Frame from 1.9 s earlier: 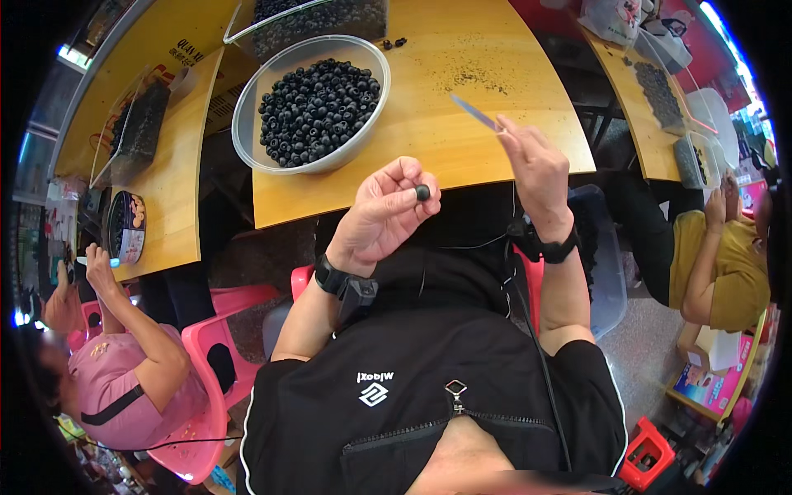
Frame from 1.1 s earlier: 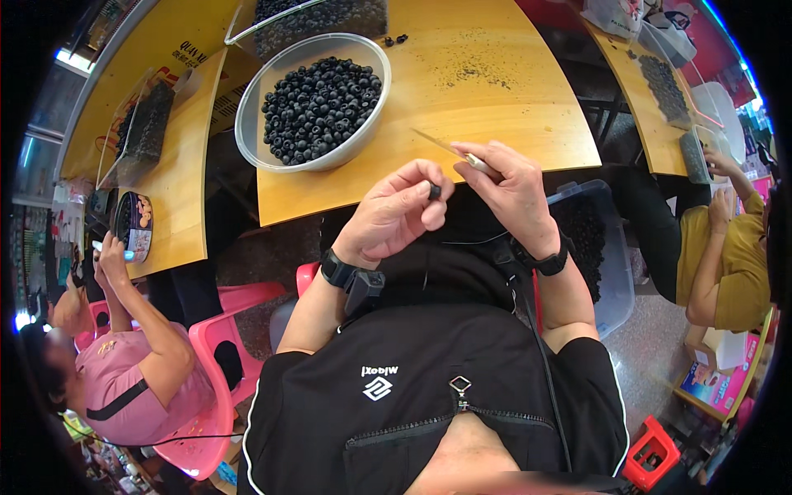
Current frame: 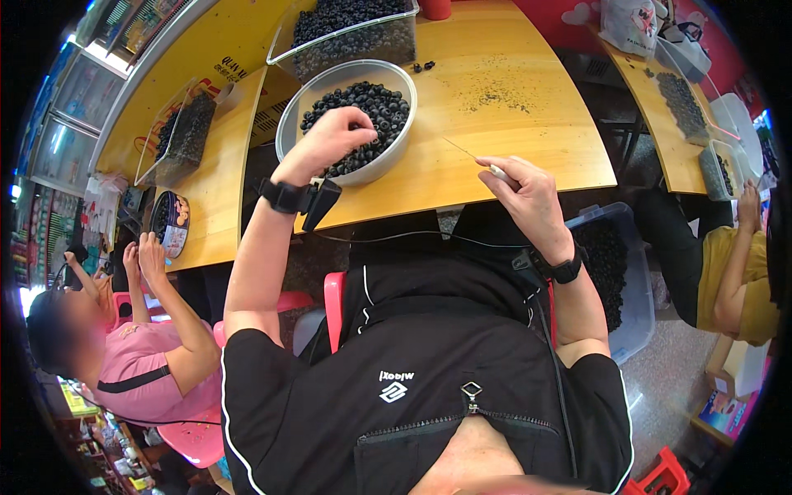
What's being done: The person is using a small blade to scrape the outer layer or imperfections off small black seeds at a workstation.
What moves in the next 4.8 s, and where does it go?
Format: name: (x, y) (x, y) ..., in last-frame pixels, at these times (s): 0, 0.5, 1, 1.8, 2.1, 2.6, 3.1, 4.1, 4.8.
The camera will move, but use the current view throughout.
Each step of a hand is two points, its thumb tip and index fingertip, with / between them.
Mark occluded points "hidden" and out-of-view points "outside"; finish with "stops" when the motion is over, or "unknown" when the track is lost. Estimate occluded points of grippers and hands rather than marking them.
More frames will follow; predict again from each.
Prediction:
small paring knife: (481, 162) (470, 200) (468, 223) (456, 196) (453, 193) (457, 189) (499, 141) (458, 203) (496, 157)
small black seed: hidden (460, 178) (467, 185) (447, 175) (447, 176) (446, 175) (441, 187) (464, 180) hidden
left hand: (373, 137)/(371, 138) (439, 165)/(458, 171) (447, 184)/(463, 177) (432, 172)/(449, 169) (430, 173)/(448, 167) (429, 175)/(445, 169) (427, 183)/(440, 177) (448, 180)/(458, 180) outside/(314, 6)
right hand: (485, 177)/(485, 162) (485, 199)/(480, 173) (484, 204)/(480, 186) (471, 207)/(471, 172) (469, 204)/(467, 165) (472, 199)/(469, 162) (506, 161)/(508, 137) (481, 195)/(478, 182) (498, 162)/(506, 162)

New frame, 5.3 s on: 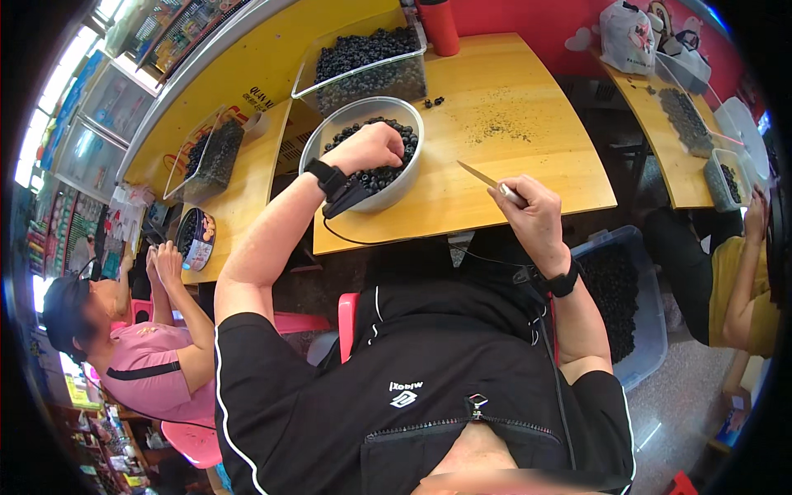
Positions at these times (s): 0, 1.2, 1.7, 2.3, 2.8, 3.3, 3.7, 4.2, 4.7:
small paring knife: (493, 184) (466, 224) (462, 223) (457, 216) (459, 214) (477, 194) (463, 230) (490, 194) (487, 193)
small black seed: hidden (466, 204) (453, 200) (451, 203) (449, 202) (449, 206) (466, 206) hidden hidden
left hand: (398, 163)/(397, 156) (451, 205)/(464, 194) (440, 200)/(451, 191) (432, 198)/(446, 192) (432, 202)/(443, 194) (439, 205)/(445, 202) (453, 206)/(461, 202) (351, 151)/(363, 146) (379, 175)/(371, 170)
right hand: (496, 189)/(503, 188) (485, 217)/(478, 201) (474, 230)/(471, 204) (470, 226)/(465, 190) (472, 222)/(465, 189) (486, 203)/(485, 178) (481, 220)/(474, 206) (495, 197)/(497, 193) (494, 197)/(495, 191)

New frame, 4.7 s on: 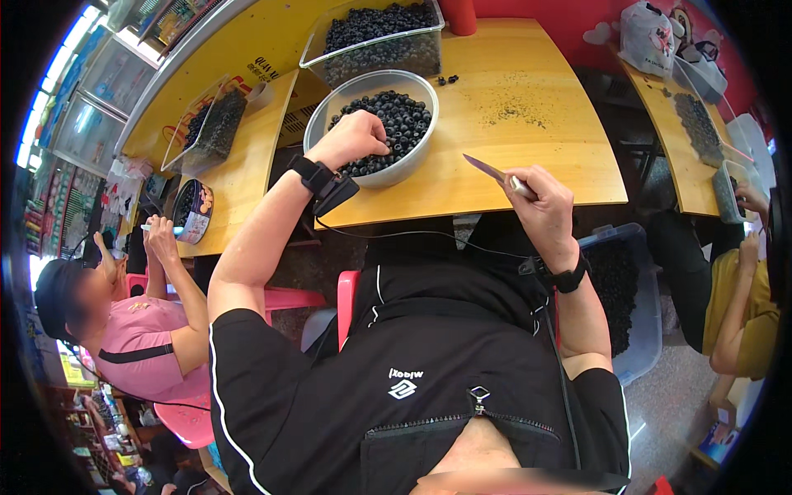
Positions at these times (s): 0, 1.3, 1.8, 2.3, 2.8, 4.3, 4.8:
small paring knife: (501, 177) (485, 222) (471, 199) (472, 196) (516, 156) (493, 184) (505, 177)
small black seed: hidden (485, 186) (463, 182) (460, 184) (453, 195) (339, 32) hidden
left hand: (387, 151)/(379, 146) (472, 184)/(489, 182) (448, 176)/(460, 174) (446, 181)/(456, 178) (441, 193)/(445, 187) (347, 8)/(353, 19) (401, 138)/(407, 129)
right hand: (508, 182)/(510, 176) (505, 207)/(497, 186) (484, 212)/(485, 172) (484, 209)/(485, 170) (519, 168)/(523, 147) (508, 185)/(506, 177) (517, 182)/(515, 173)

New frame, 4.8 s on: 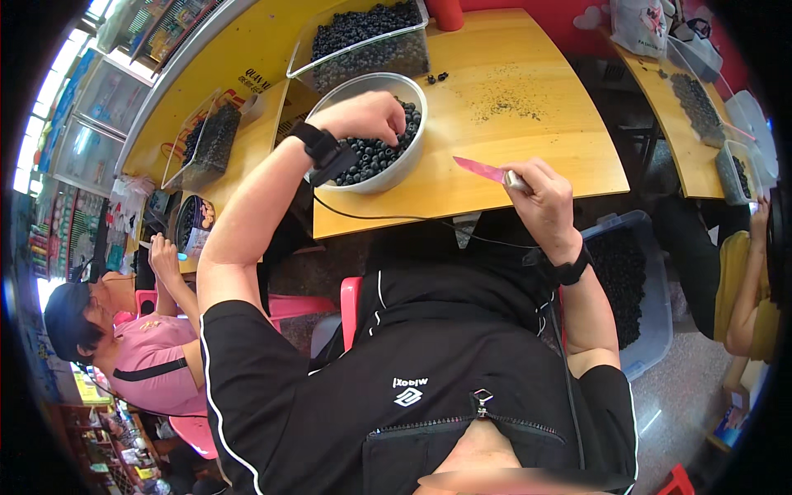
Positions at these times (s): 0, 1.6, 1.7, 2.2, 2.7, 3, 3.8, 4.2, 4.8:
small paring knife: (497, 174) (461, 203) (461, 203) (462, 201) (495, 156) (471, 189) (498, 179) (487, 183) (489, 179)
small black seed: hidden (458, 186) (458, 187) (458, 187) (450, 199) (431, 180) (386, 135) hidden hidden
left hand: (391, 141)/(397, 131) (440, 180)/(453, 174) (440, 181)/(454, 177) (442, 181)/(454, 178) (436, 194)/(441, 184) (442, 187)/(451, 176) (370, 138)/(382, 126) (359, 130)/(355, 133) (365, 135)/(361, 134)
right hand: (510, 179)/(508, 170) (474, 214)/(474, 179) (474, 214)/(473, 176) (475, 212)/(474, 174) (505, 174)/(507, 150) (484, 198)/(482, 171) (504, 184)/(504, 176) stops

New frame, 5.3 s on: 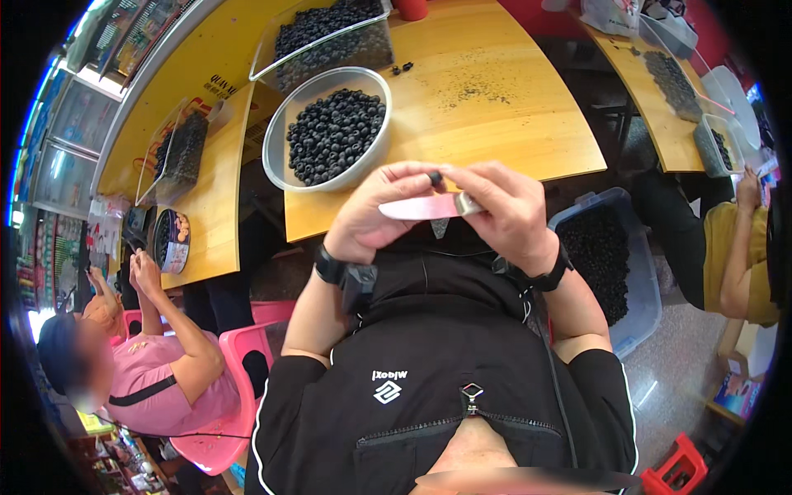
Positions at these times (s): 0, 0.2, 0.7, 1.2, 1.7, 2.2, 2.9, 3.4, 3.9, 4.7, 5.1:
small paring knife: (442, 205) (449, 213) (455, 230) (435, 189) (437, 186) (484, 131) (476, 139) hidden hidden (628, 109) (636, 136)
small black seed: (434, 178) (450, 183) (453, 187) (433, 172) (428, 172) (420, 183) hidden hidden hidden hidden hidden
left hand: (415, 175)/(435, 168) (433, 186)/(448, 175) (443, 178)/(458, 175) (413, 168)/(428, 163) (410, 173)/(425, 168) (407, 182)/(418, 171) (290, 59)/(300, 59) (270, 16)/(275, 18) (502, 283)/(535, 255) (451, 241)/(446, 246) (367, 271)/(374, 264)
right hand: (467, 193)/(451, 170) (470, 196)/(456, 173) (472, 199)/(459, 183) (449, 202)/(447, 163) (449, 197)/(443, 159) (490, 149)/(489, 123) (486, 149)/(487, 132) (557, 114)/(555, 102) (592, 96)/(589, 88) (634, 108)/(611, 101) (638, 141)/(616, 120)

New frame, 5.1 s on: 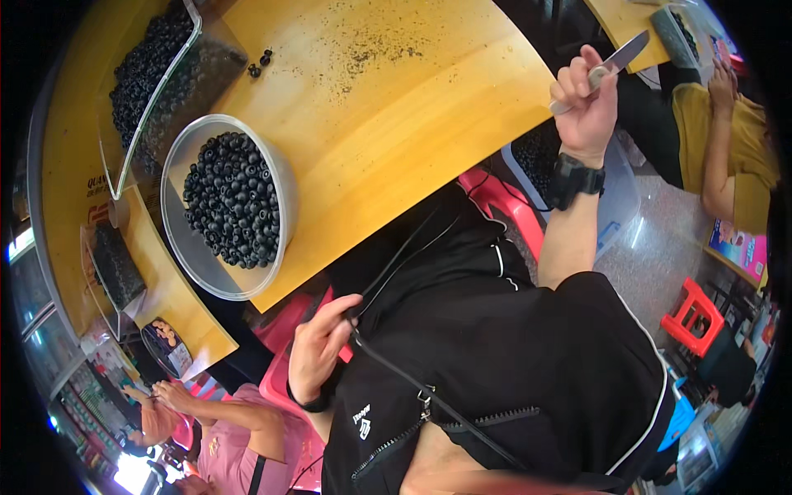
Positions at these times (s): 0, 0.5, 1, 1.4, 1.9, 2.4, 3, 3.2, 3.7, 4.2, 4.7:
small paring knife: (606, 69) (631, 75) (520, 21) hidden hidden hidden hidden hidden hidden (279, 259) (344, 159)
left hand: (351, 322)/(352, 310) (253, 385)/(258, 386) (289, 342)/(282, 333) (230, 287)/(225, 275) (458, 273)/(487, 240) (513, 265)/(526, 224) (436, 262)/(449, 217) (501, 226)/(517, 203) (402, 305)/(412, 296) (324, 432)/(317, 422) (288, 323)/(279, 303)
right hand: (611, 77)/(575, 46) (639, 86)/(615, 53) outside (166, 97)/(152, 113) outside outside (706, 39)/(701, 26) unknown

